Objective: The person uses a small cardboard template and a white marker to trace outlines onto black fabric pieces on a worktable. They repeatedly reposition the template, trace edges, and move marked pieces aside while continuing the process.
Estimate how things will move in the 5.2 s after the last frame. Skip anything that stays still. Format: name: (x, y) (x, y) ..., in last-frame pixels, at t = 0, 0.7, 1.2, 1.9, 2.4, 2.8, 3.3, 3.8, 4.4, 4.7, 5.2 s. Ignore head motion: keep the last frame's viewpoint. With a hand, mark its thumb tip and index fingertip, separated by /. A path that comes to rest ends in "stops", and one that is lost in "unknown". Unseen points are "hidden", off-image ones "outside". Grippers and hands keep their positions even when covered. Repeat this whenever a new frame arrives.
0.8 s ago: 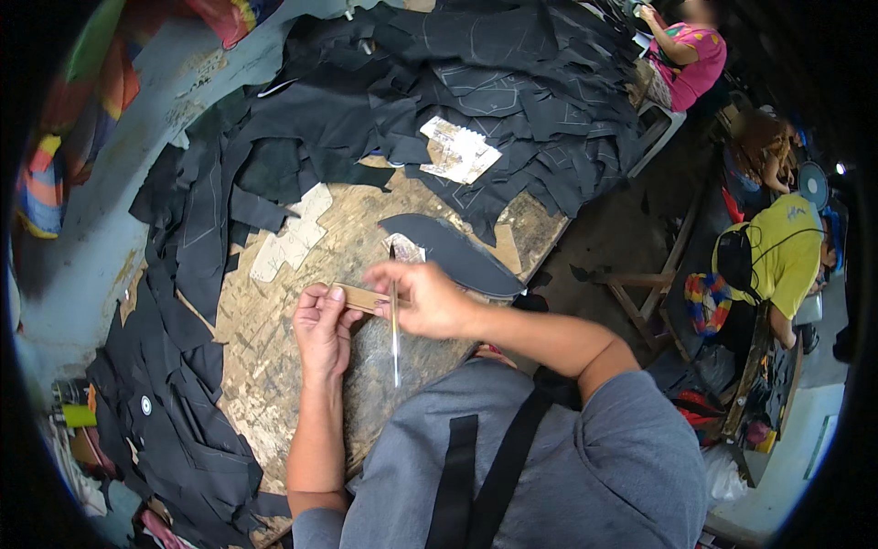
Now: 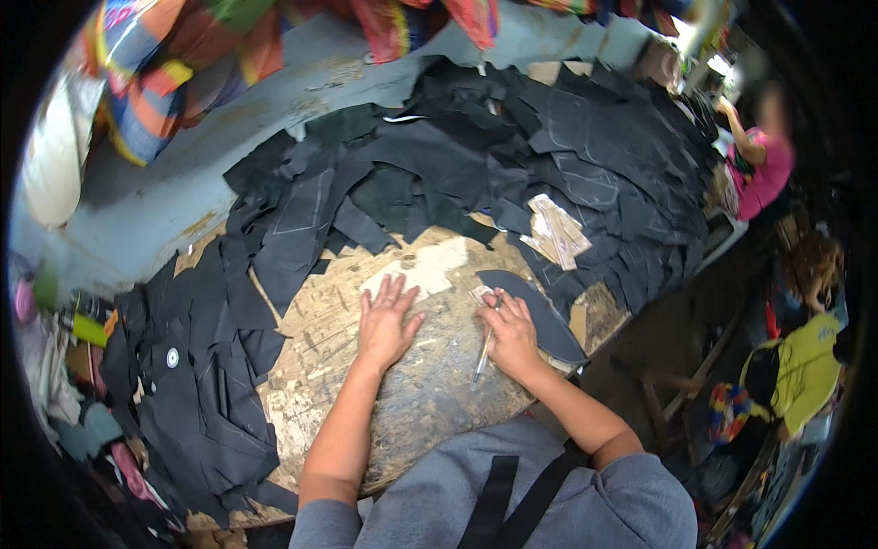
white marker pen with clear barrel: (486, 343) (495, 325) (492, 322) (484, 318) (340, 246) (364, 371) (386, 377) (436, 377) (440, 384) (448, 358) (457, 364)
narrow black fabric piece with traced outline: (302, 220) (303, 215) (290, 224) (387, 340) (382, 346) (338, 373) (338, 373) hidden hidden hidden hidden
wide black fabric piece with two traced outlines: hidden hidden hidden (291, 255) (289, 251) (353, 328) (345, 332) (351, 343) (364, 349) (362, 348) (377, 346)
left hand: (421, 315)/(410, 289) (299, 244)/(272, 233) (259, 239)/(255, 230) (332, 360)/(319, 317) (355, 360)/(360, 332) (319, 332)/(329, 318) (283, 330)/(277, 319) (271, 355)/(262, 343) (275, 396)/(270, 373) (283, 394)/(272, 373) (303, 401)/(301, 389)
right hand: (486, 324)/(481, 314) (497, 304)/(493, 292) (493, 304)/(488, 293) (475, 294)/(477, 279) (330, 229)/(328, 223) (357, 356)/(353, 352) (375, 364)/(376, 358) (424, 366)/(424, 361) (430, 372)/(426, 370) (438, 355)/(436, 351) (446, 349)/(448, 345)

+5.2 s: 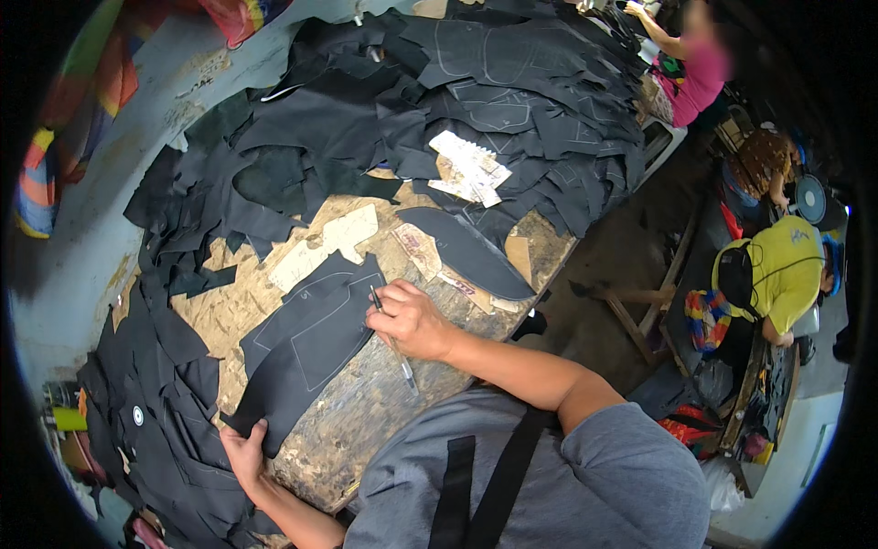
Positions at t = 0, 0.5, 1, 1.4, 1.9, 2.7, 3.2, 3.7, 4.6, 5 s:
white marker pen with clear barrel: (394, 339) (415, 327) (455, 252) (384, 337) (386, 269) (383, 362) (384, 355) (361, 291) (334, 324) (360, 394)
small pointed cardboard template with printed white face: (417, 250) (417, 250) (432, 221) (320, 343) (289, 384) (330, 361) (328, 359) (327, 351) stops
wide black fabric piece with two traced outlines: (305, 343) (318, 339) (325, 336) (328, 329) stops
left hand: (261, 420)/(254, 408) (274, 412)/(245, 394) (290, 405)/(267, 384) (318, 426)/(301, 416) (369, 404)/(319, 372) (339, 378)/(316, 345) (340, 381)/(321, 343) (377, 383)/(355, 362) (342, 374)/(334, 344) (326, 367)/(334, 345)
right hand: (378, 327)/(377, 321) (403, 297)/(395, 291) (444, 237)/(449, 200) (340, 332)/(318, 312) (320, 268)/(319, 265) (353, 361)/(338, 338) (353, 359)/(342, 325) (333, 328)/(326, 319) (311, 337)/(311, 331) (351, 382)/(345, 379)

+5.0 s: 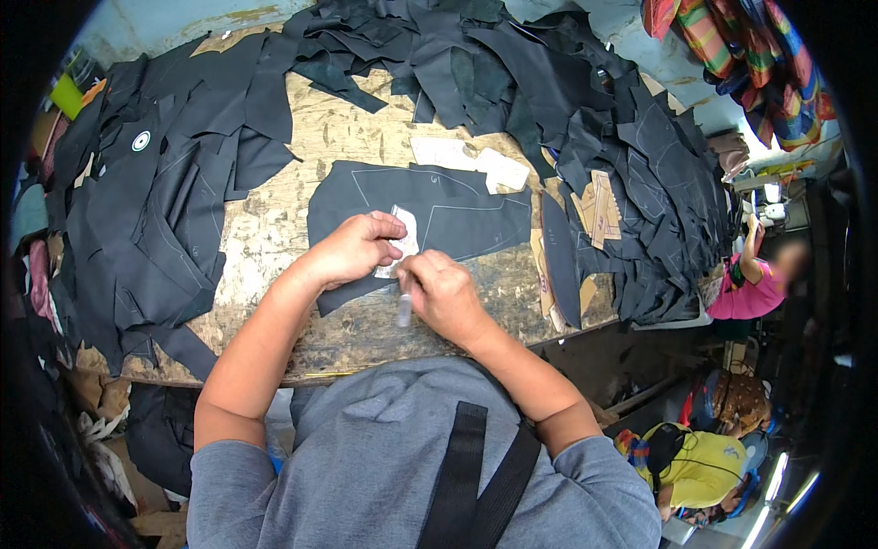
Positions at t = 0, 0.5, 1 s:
white marker pen with clear barrel: (406, 295) (420, 307) (409, 318)
left hand: (387, 250)/(405, 238) (388, 247)/(404, 238) (388, 237)/(385, 206)
right hand: (404, 279)/(408, 272) (378, 287)/(379, 278) (389, 300)/(383, 278)

